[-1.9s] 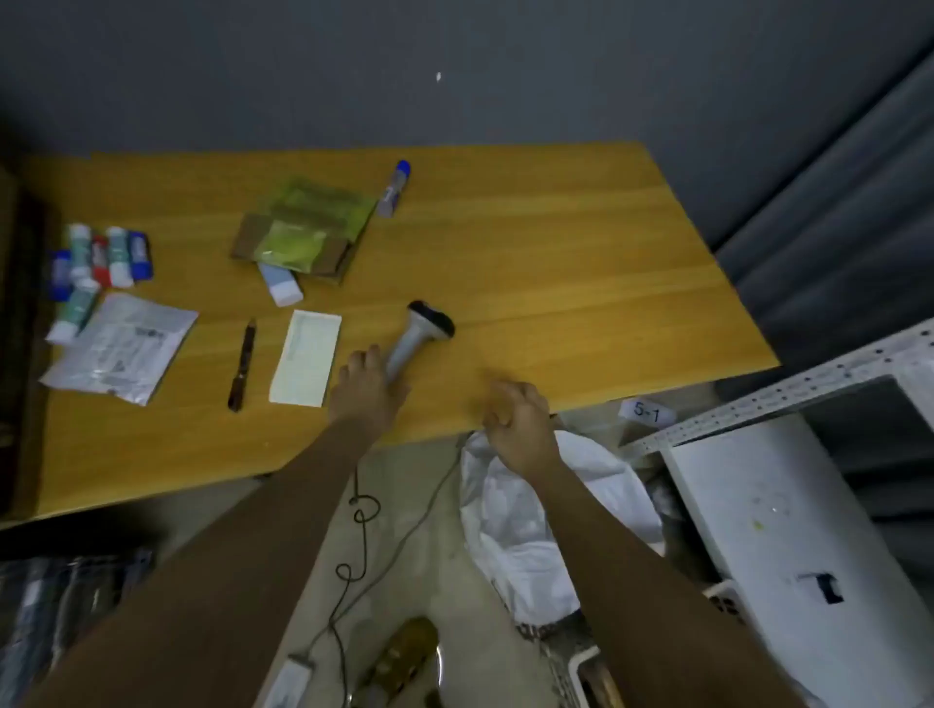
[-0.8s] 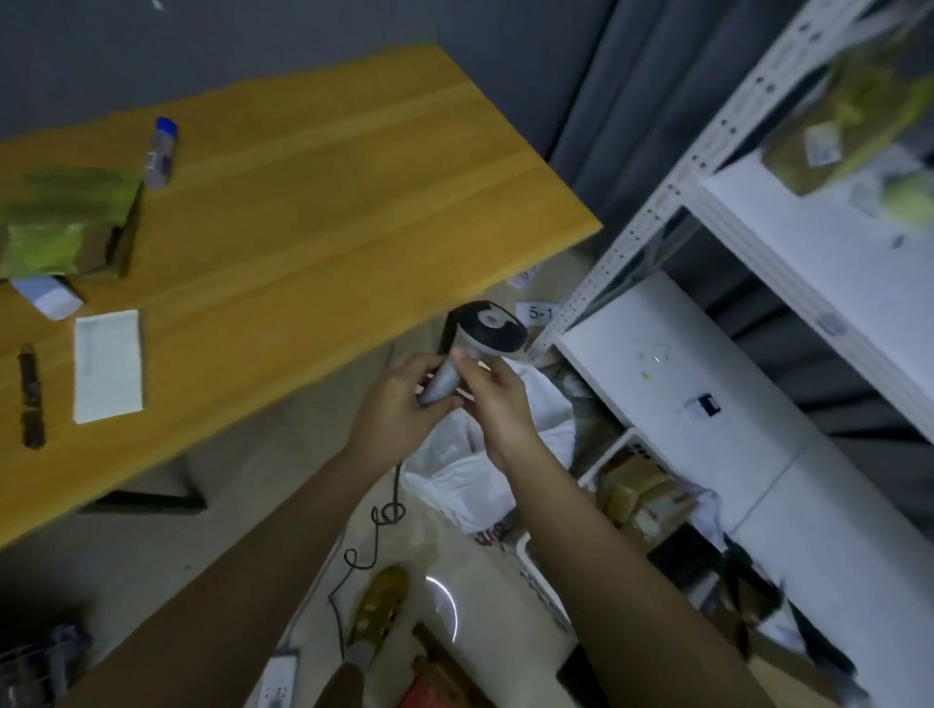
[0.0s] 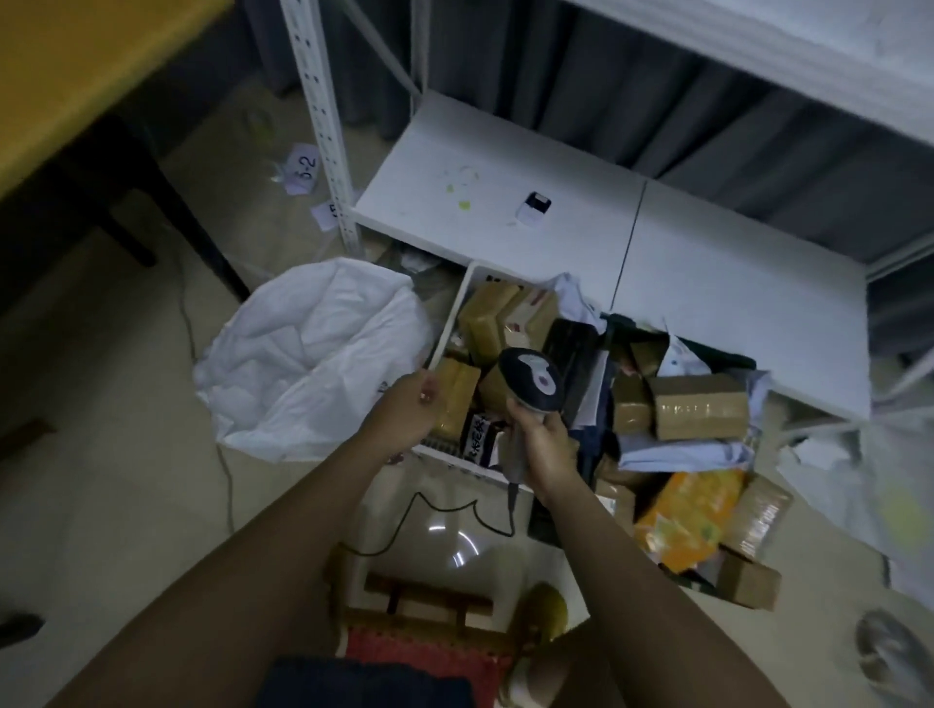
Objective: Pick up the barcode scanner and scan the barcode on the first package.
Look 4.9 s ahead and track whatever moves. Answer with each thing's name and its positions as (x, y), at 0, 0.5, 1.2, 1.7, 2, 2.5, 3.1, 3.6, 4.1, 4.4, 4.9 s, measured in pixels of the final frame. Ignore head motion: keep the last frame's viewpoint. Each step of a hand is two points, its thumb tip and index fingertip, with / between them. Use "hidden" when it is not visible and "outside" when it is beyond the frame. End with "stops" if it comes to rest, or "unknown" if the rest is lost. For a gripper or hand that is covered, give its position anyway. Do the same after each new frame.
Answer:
grey and black barcode scanner: (527, 397) (560, 426) (618, 480) (590, 436) (527, 423) (433, 408) (482, 411) (472, 441) (461, 477) (462, 481) (438, 441)
small brown box with white label: (501, 445) (501, 445) (543, 469) (509, 448) (456, 441) (379, 488) (415, 461) (386, 434) (379, 440) (377, 442) (330, 444)
left hand: (443, 389)/(447, 381) (512, 435)/(516, 421) (563, 501)/(558, 443) (497, 437)/(469, 411) (418, 419)/(408, 400) (352, 474)/(349, 431) (392, 448)/(390, 430) (386, 429)/(366, 393) (380, 429)/(365, 396) (377, 429)/(362, 399) (335, 431)/(309, 401)
right hand: (512, 399)/(522, 391) (545, 430)/(549, 435) (603, 481)/(603, 480) (574, 433)/(583, 428) (504, 431)/(522, 414) (409, 424)/(427, 415) (447, 429)/(475, 398) (445, 455)/(459, 440) (435, 488)/(447, 504) (434, 491)/(447, 505) (411, 453)/(418, 450)

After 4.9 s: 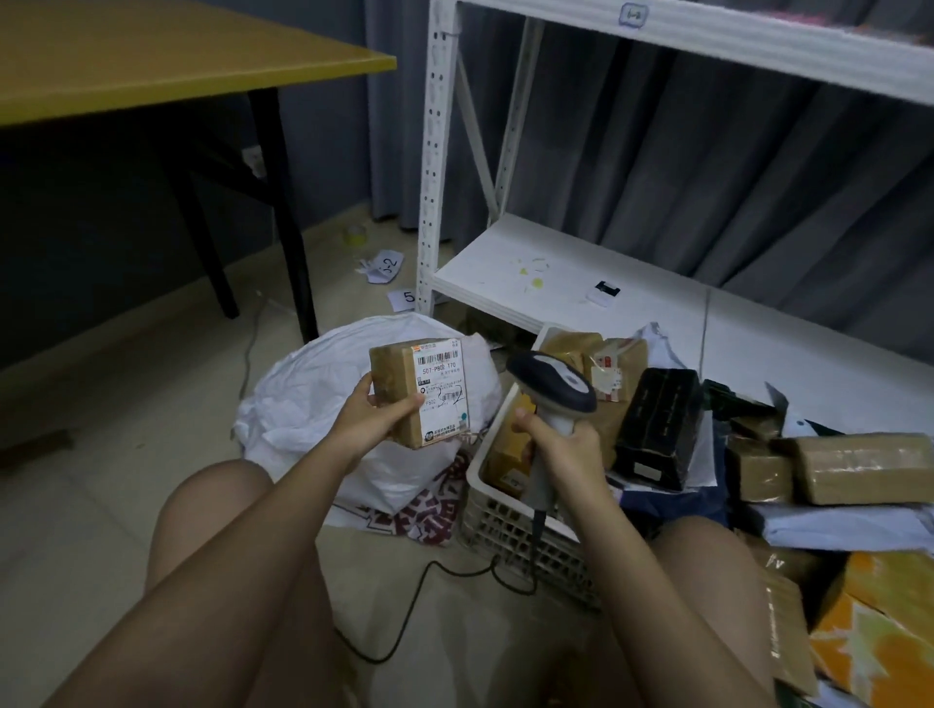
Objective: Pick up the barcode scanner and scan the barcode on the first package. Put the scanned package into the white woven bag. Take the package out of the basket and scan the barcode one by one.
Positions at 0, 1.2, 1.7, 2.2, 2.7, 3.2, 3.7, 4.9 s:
grey and black barcode scanner: (552, 401) (413, 366) (389, 396) (479, 373) (493, 470) (635, 444) (702, 438) (684, 439)
white woven bag: (343, 409) (388, 440) (389, 441) (380, 413) (374, 438) (341, 424) stops
small brown box with white label: (419, 390) hidden hidden (411, 414) stops
small black box with white label: (571, 493) (571, 493) (571, 493) (571, 493) (571, 493) (571, 493) (596, 500) (584, 418)
left hand: (420, 393)/(392, 368) (320, 388)/(297, 367) (340, 413)/(263, 413) (283, 373)/(275, 337) (308, 466)/(261, 422) (498, 414)/(490, 382) (598, 487)/(581, 463) (559, 406)/(537, 372)
right hand: (517, 413)/(522, 418) (394, 383)/(406, 385) (381, 411)/(396, 406) (452, 401)/(464, 390) (465, 489)/(482, 480) (605, 448)/(625, 442) (671, 439)/(684, 435) (655, 428)/(669, 429)

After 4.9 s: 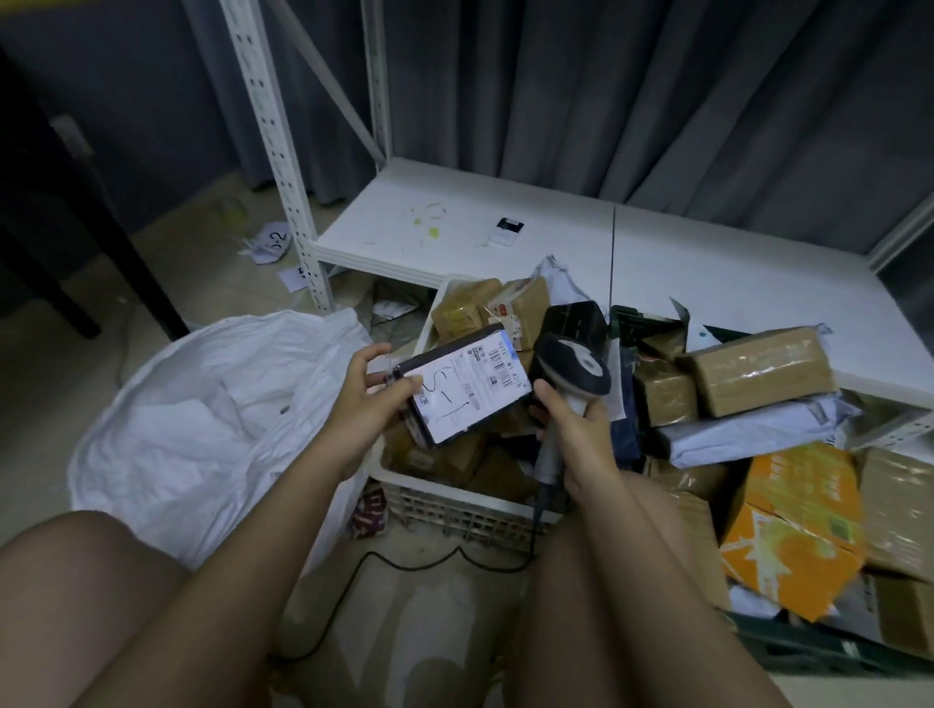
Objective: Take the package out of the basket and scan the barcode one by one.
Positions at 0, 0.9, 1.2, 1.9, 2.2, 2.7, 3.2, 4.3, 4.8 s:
grey and black barcode scanner: (569, 384) (429, 398) (410, 442) (402, 439) (384, 433) (351, 389) (307, 364) (383, 414) (329, 346)
white woven bag: (219, 423) (219, 423) (219, 423) (219, 423) (219, 423) (219, 423) (241, 457) (216, 441) (220, 453)
small black box with white label: (461, 384) (344, 407) (336, 401) (333, 404) (317, 405) (224, 408) (215, 423) (229, 427) (216, 441)
left hand: (423, 380)/(396, 344) (326, 425)/(288, 387) (320, 419)/(291, 379) (314, 422)/(280, 380) (298, 421)/(266, 381) (214, 421)/(171, 398) (207, 426)/(169, 414) (239, 448)/(239, 429) (152, 460)/(131, 451)
right hand: (535, 380)/(555, 375) (406, 419)/(413, 426) (370, 474)/(387, 477) (369, 470)/(382, 485) (350, 463)/(365, 471) (321, 415)/(333, 418) (274, 386)/(314, 379) (356, 451)/(373, 437) (294, 379)/(329, 367)

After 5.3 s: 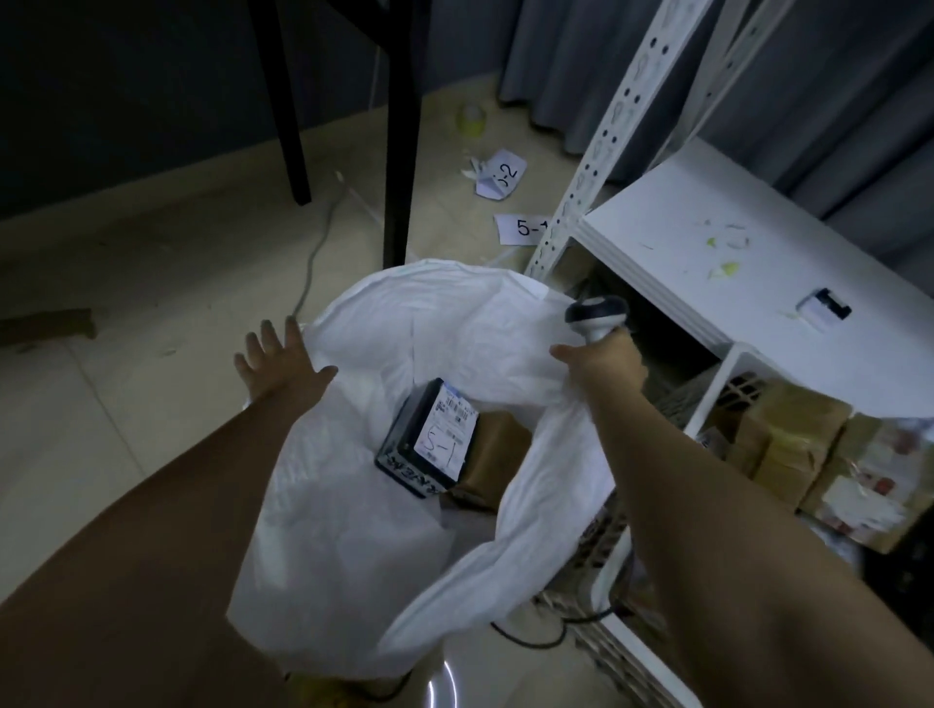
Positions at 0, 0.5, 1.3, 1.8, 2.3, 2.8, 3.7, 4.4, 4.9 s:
grey and black barcode scanner: (597, 317) (619, 321) (866, 335) outside outside outside outside outside outside
white woven bag: (423, 453) (434, 439) (455, 431) stops
brown box with yellow tape: (778, 648) (778, 648) (778, 648) (778, 648) (822, 704) (706, 552) outside outside outside
left hand: (333, 365)/(282, 318) (338, 320)/(339, 308) (275, 187)/(295, 171) (467, 367)/(438, 277) outside/(906, 688) (762, 642)/(692, 528) outside/(922, 523) outside/(808, 552) outside/(811, 539)
right hand: (549, 342)/(600, 335) (594, 359)/(612, 347) (787, 389)/(832, 369) (869, 479)/(876, 488) outside outside outside outside outside

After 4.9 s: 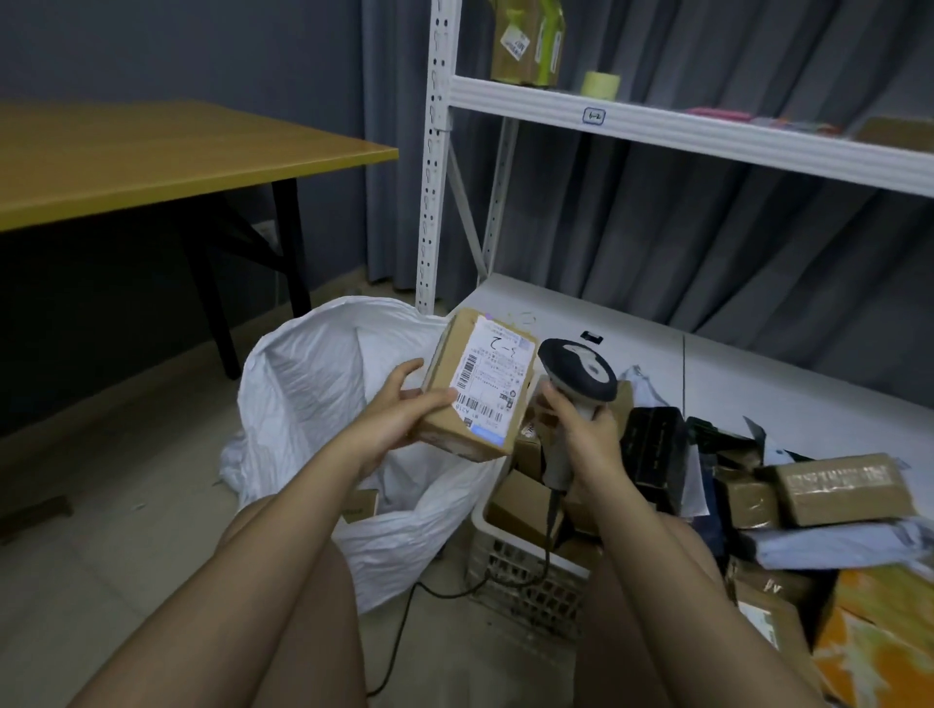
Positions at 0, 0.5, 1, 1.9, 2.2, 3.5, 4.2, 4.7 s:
grey and black barcode scanner: (575, 385) (562, 392) (565, 419) (535, 419) (543, 433) (532, 431) (667, 432) (690, 434)
brown box with yellow tape: (479, 384) (482, 451) (477, 457) (446, 391) (443, 388) (399, 468) stops
left hand: (456, 391)/(432, 362) (458, 416)/(447, 394) (424, 365)/(411, 411) (433, 406)/(402, 363) (428, 408)/(398, 365) (406, 428)/(385, 402) (611, 402)/(592, 380) (626, 419)/(601, 410)
right hand: (543, 386)/(558, 383) (519, 419)/(538, 406) (525, 430)/(543, 434) (505, 445)/(516, 456) (504, 454)/(526, 473) (510, 445)/(515, 448) (641, 434)/(648, 437) (663, 430)/(665, 433)

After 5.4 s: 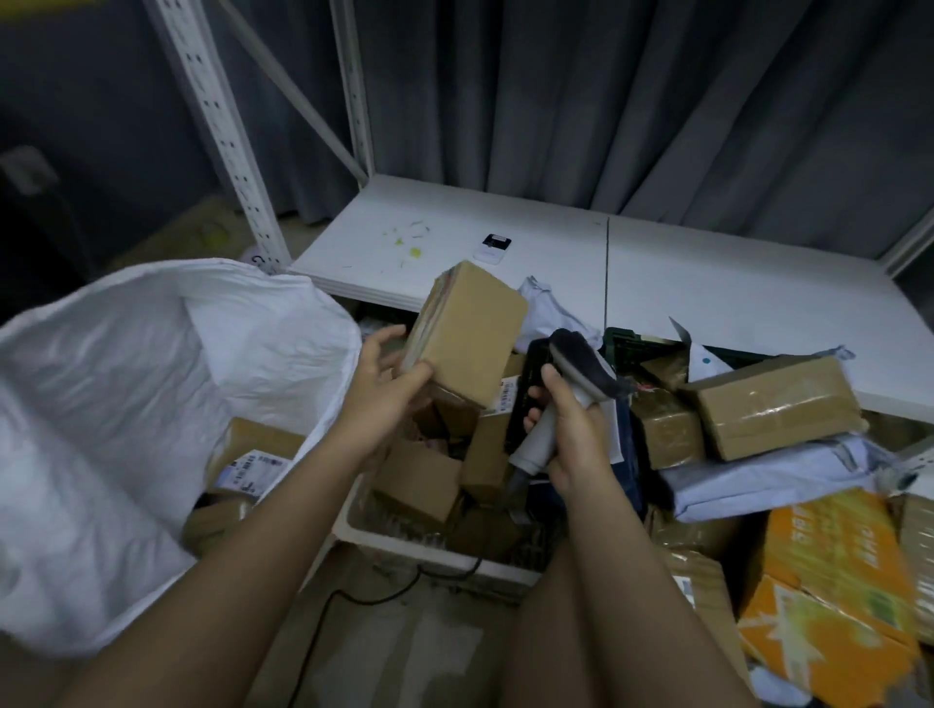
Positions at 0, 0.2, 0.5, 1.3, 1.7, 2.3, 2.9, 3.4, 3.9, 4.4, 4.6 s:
grey and black barcode scanner: (574, 385) (523, 400) (483, 409) (368, 425) (347, 407) (363, 393) (333, 496) (287, 531) (321, 495) (435, 454) (514, 412)
brown box with red-printed tape: (466, 334) (425, 348) (365, 372) (251, 445) (233, 471) (237, 467) (200, 420) (195, 423) (141, 438) (259, 456) hidden
left hand: (428, 358)/(409, 331) (353, 385)/(368, 373) (272, 425)/(282, 380) (170, 497)/(167, 425) (152, 469)/(131, 420) (173, 532)/(163, 478) (155, 475)/(118, 432) (156, 468)/(112, 425) (129, 471)/(52, 454) (237, 446)/(226, 407) (338, 395)/(333, 365)
right hand: (540, 371)/(537, 376) (486, 381)/(485, 377) (399, 426)/(431, 391) (280, 473)/(315, 438) (270, 479)/(331, 400) (289, 451)/(334, 404) (313, 548)/(318, 548) (261, 574)/(270, 626) (282, 533)/(303, 557) (397, 477)/(414, 503) (477, 427)/(485, 443)

